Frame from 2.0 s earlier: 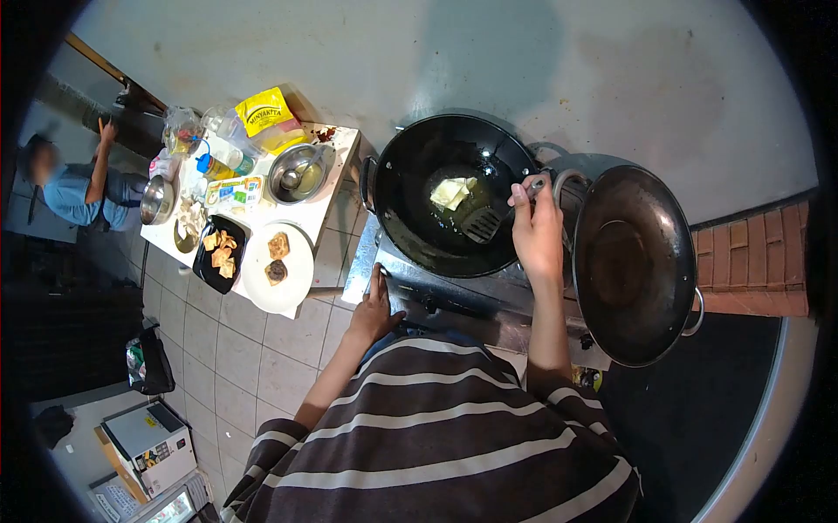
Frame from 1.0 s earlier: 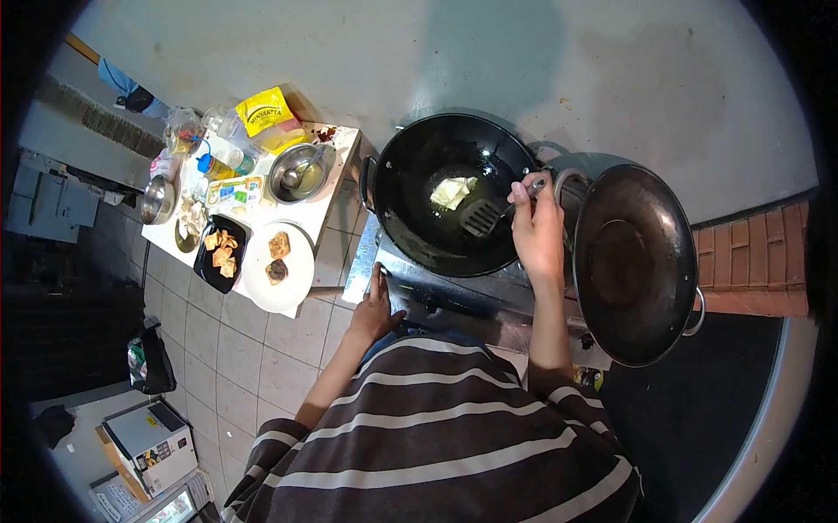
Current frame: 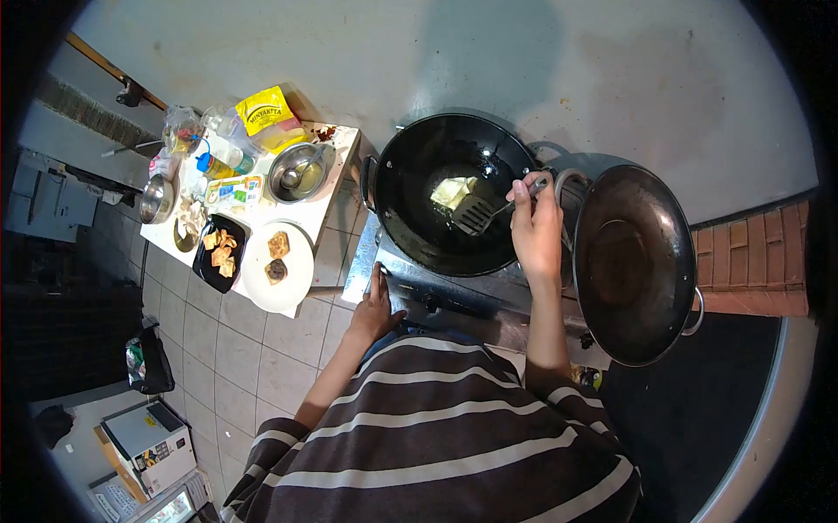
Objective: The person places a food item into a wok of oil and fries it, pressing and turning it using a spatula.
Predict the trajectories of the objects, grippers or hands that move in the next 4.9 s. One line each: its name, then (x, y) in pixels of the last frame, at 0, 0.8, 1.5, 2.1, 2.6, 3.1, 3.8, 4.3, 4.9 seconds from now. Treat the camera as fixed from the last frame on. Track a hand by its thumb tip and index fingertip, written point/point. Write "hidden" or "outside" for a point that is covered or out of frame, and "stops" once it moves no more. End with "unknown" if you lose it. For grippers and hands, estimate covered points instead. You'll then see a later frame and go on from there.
slotted metal spatula: (499, 208) (501, 209) (491, 217) (467, 218) (502, 220) (512, 220) (507, 222) (497, 206) (508, 209)
left hand: (404, 313)/(379, 271) (404, 313)/(379, 270) (389, 302)/(373, 272) (373, 305)/(361, 282) (392, 297)/(378, 265) (405, 292)/(392, 264) (402, 305)/(385, 266) stops
right hand: (518, 179)/(523, 184) (518, 183)/(524, 187) (512, 190)/(516, 193) (480, 180)/(486, 186) (514, 186)/(522, 194) (528, 179)/(534, 186) (522, 189)/(528, 193) (511, 183)/(517, 188) (519, 182)/(525, 186)

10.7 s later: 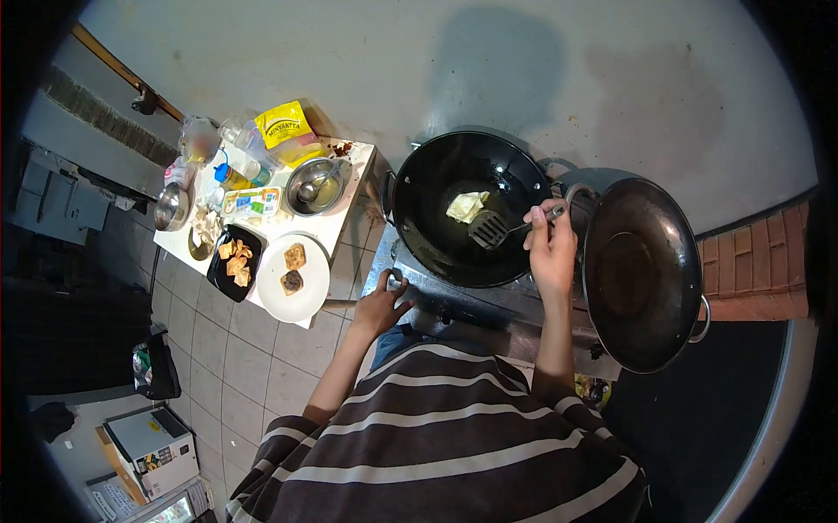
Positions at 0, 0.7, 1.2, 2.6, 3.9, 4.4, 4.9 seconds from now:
slotted metal spatula: (515, 228) (508, 231) (498, 207) (448, 276) hidden hidden hidden
left hand: (412, 303)/(405, 281) (411, 303)/(406, 281) (409, 313)/(397, 283) (323, 360)/(321, 360) outside outside outside
right hand: (535, 206)/(537, 211) (523, 207)/(524, 211) (530, 207)/(527, 208) (446, 336)/(452, 336) outside outside outside

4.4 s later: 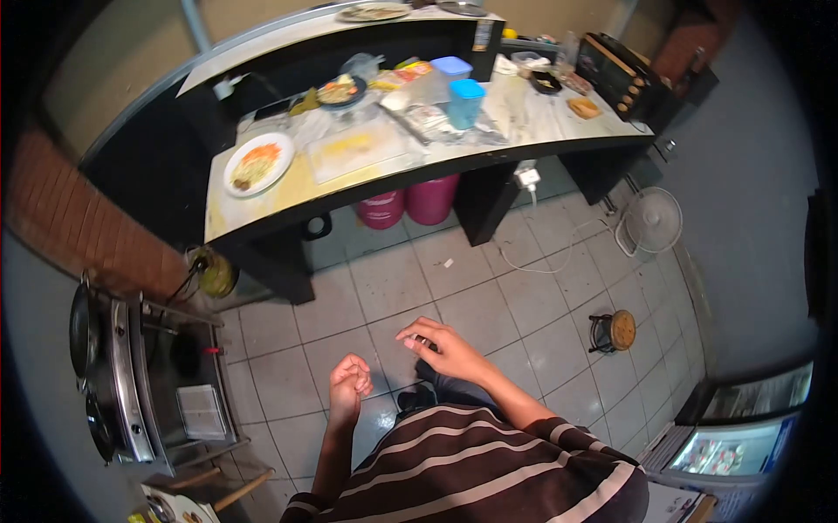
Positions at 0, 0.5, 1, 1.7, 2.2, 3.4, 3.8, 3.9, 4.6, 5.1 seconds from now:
left hand: (363, 373)/(364, 366) (531, 282)/(535, 280) (555, 240)/(559, 240) (510, 231)/(515, 233) (552, 258)/(555, 257) (563, 275)/(559, 274) (552, 285)/(549, 284) (549, 285)/(546, 284) (531, 185)/(531, 187) (527, 214)/(526, 216)
right hand: (409, 343)/(400, 337) (582, 280)/(573, 275) (600, 231)/(592, 229) (534, 207)/(531, 212) (557, 232)/(555, 238) (567, 253)/(565, 257) (555, 264)/(555, 269) (553, 262)/(552, 267) (571, 120)/(573, 109) (566, 110)/(568, 107)

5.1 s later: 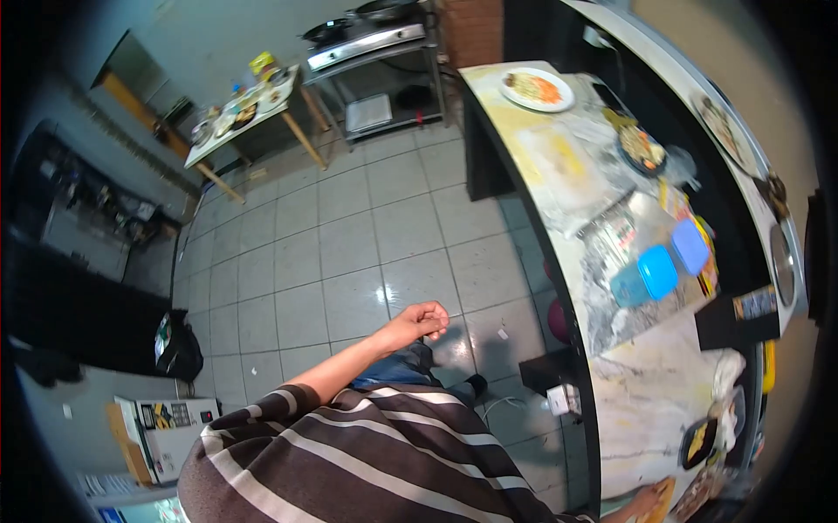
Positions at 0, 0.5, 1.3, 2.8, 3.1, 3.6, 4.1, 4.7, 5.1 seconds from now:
slotted metal spatula: hidden hidden (325, 25) (318, 9) (321, 15) (322, 21) (327, 23) (333, 30) (333, 31)
small orange-brown board: (659, 502) hidden hidden hidden hidden hidden hidden (419, 381) (419, 381)
left hand: (444, 319)/(446, 321) (391, 250)/(393, 254) (305, 73)/(307, 76) (311, 52)/(308, 54) (316, 54)/(313, 57) (311, 52)/(308, 55) (304, 51)/(303, 55) (295, 72)/(298, 75) (287, 82)/(289, 85)
right hand: (658, 482)/(662, 486) (604, 407)/(619, 406) (337, 31)/(343, 27) (325, 11)/(327, 10) (326, 15)/(330, 14) (331, 19)/(334, 20) (333, 21)/(334, 23) (339, 28)/(341, 30) (305, 44)/(306, 46)

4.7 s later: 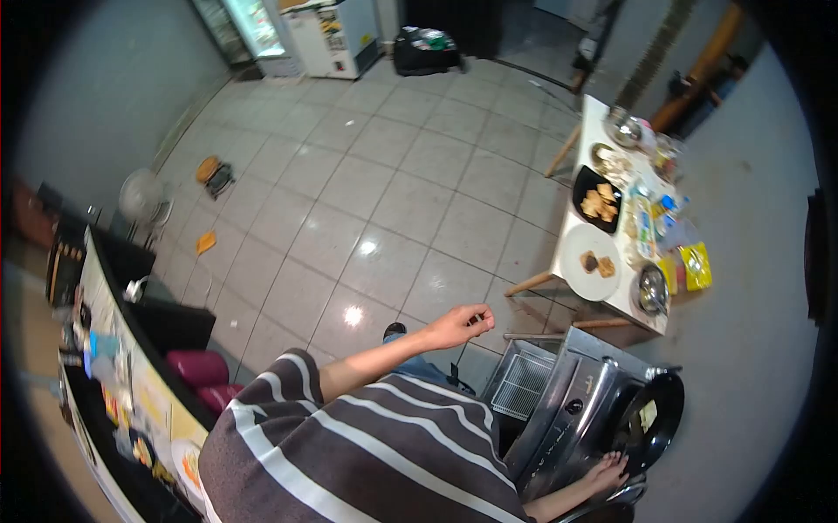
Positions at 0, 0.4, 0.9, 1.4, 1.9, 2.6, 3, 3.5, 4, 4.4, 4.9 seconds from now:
slotted metal spatula: (628, 445) (628, 445) (627, 445) (626, 445) (626, 445) (626, 445) (628, 444) (637, 450) (660, 435) (673, 433) (665, 449)
pale folded dough parcel: (648, 414) (648, 414) (648, 414) (648, 414) (648, 414) (648, 414) (648, 414) (648, 414) (653, 417) (668, 406) (659, 415)
left hand: (493, 320)/(490, 321) (443, 286)/(443, 288) (389, 273)/(388, 289) (461, 304)/(461, 309) (551, 380)/(550, 382) (615, 397)/(611, 399) (628, 359)/(625, 361) (631, 357)/(626, 359) (612, 372)/(615, 367) (608, 376)/(611, 366) (607, 377)/(609, 368)
right hand: (627, 456)/(627, 456) (597, 383)/(594, 381) (442, 297)/(444, 301) (508, 341)/(506, 345) (568, 425)/(563, 429) (600, 463)/(597, 467) (618, 460)/(613, 468) (637, 458)/(635, 463) (670, 441)/(666, 444) (679, 443)/(677, 445) (672, 452)/(666, 461)

